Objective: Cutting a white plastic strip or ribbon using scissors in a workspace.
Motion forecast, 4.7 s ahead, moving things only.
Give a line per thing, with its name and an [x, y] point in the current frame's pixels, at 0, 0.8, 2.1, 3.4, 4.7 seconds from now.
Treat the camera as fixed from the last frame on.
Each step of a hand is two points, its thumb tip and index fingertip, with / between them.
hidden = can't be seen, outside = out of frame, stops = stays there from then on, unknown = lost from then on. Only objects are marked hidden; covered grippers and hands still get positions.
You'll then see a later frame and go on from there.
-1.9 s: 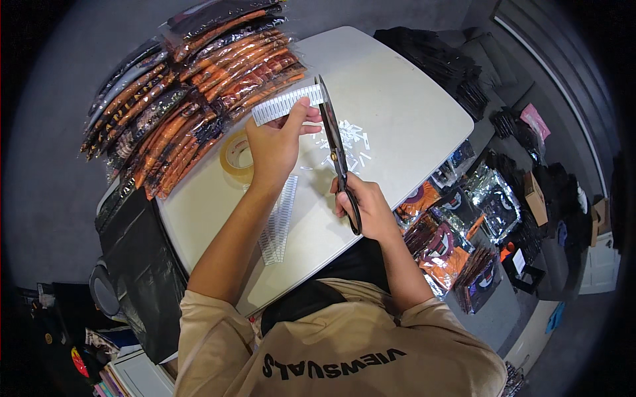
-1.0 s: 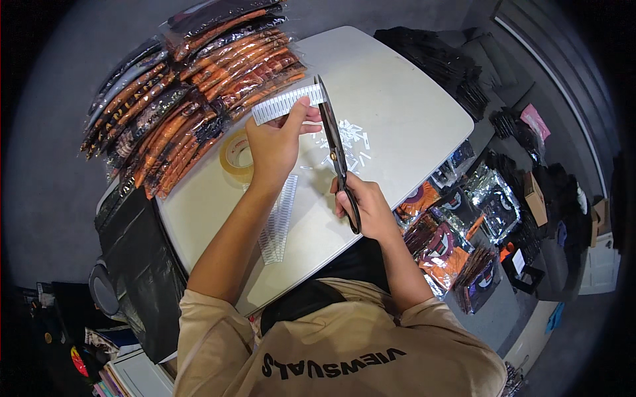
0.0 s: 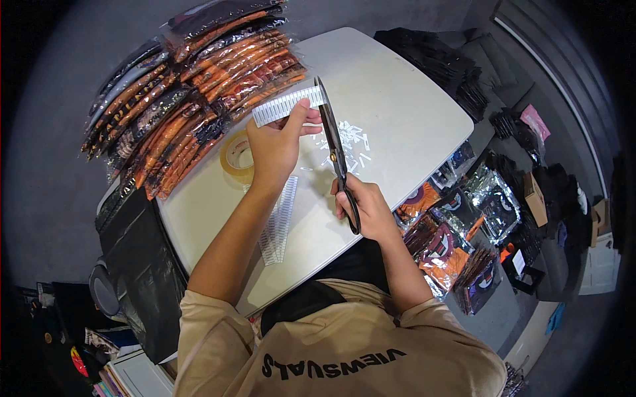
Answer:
large black scissors: [336, 156] [335, 156] [370, 113] [339, 141] [341, 146]
white printed label strip: [288, 105] [286, 105] [313, 125] [288, 100] [298, 103]
left hand: [305, 102]/[306, 101] [304, 101]/[306, 101] [324, 127]/[323, 130] [292, 99]/[294, 95] [307, 102]/[307, 100]
right hand: [335, 191]/[338, 196] [336, 190]/[337, 195] [349, 142]/[345, 147] [339, 173]/[338, 176] [340, 180]/[338, 181]

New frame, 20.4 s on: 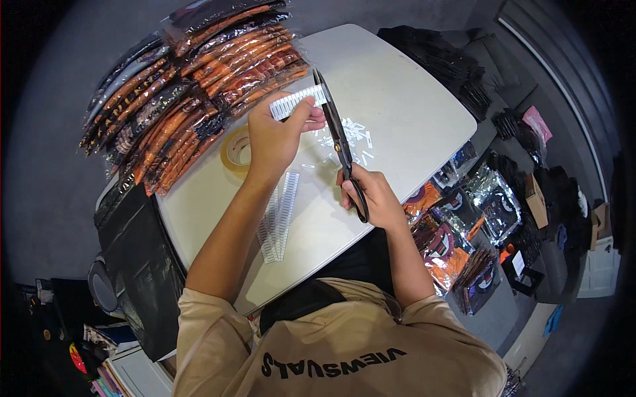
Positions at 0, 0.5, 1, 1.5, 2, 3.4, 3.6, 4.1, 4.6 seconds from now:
large black scissors: [340, 147] [342, 144] [355, 122] [361, 89] [365, 112] [337, 143] stops
white printed label strip: [298, 101] [295, 100] [316, 119] [319, 123] [310, 108] [302, 100] stops
left hand: [311, 98]/[312, 102] [308, 97]/[310, 102] [325, 120]/[325, 126] [327, 127]/[325, 129] [313, 109]/[312, 113] [305, 99]/[309, 98] [306, 100]/[310, 98] unknown
right hand: [341, 181]/[344, 186] [342, 178]/[344, 183] [343, 163]/[345, 164] [341, 124]/[341, 128] [355, 141]/[348, 149] [338, 179]/[337, 177] stops

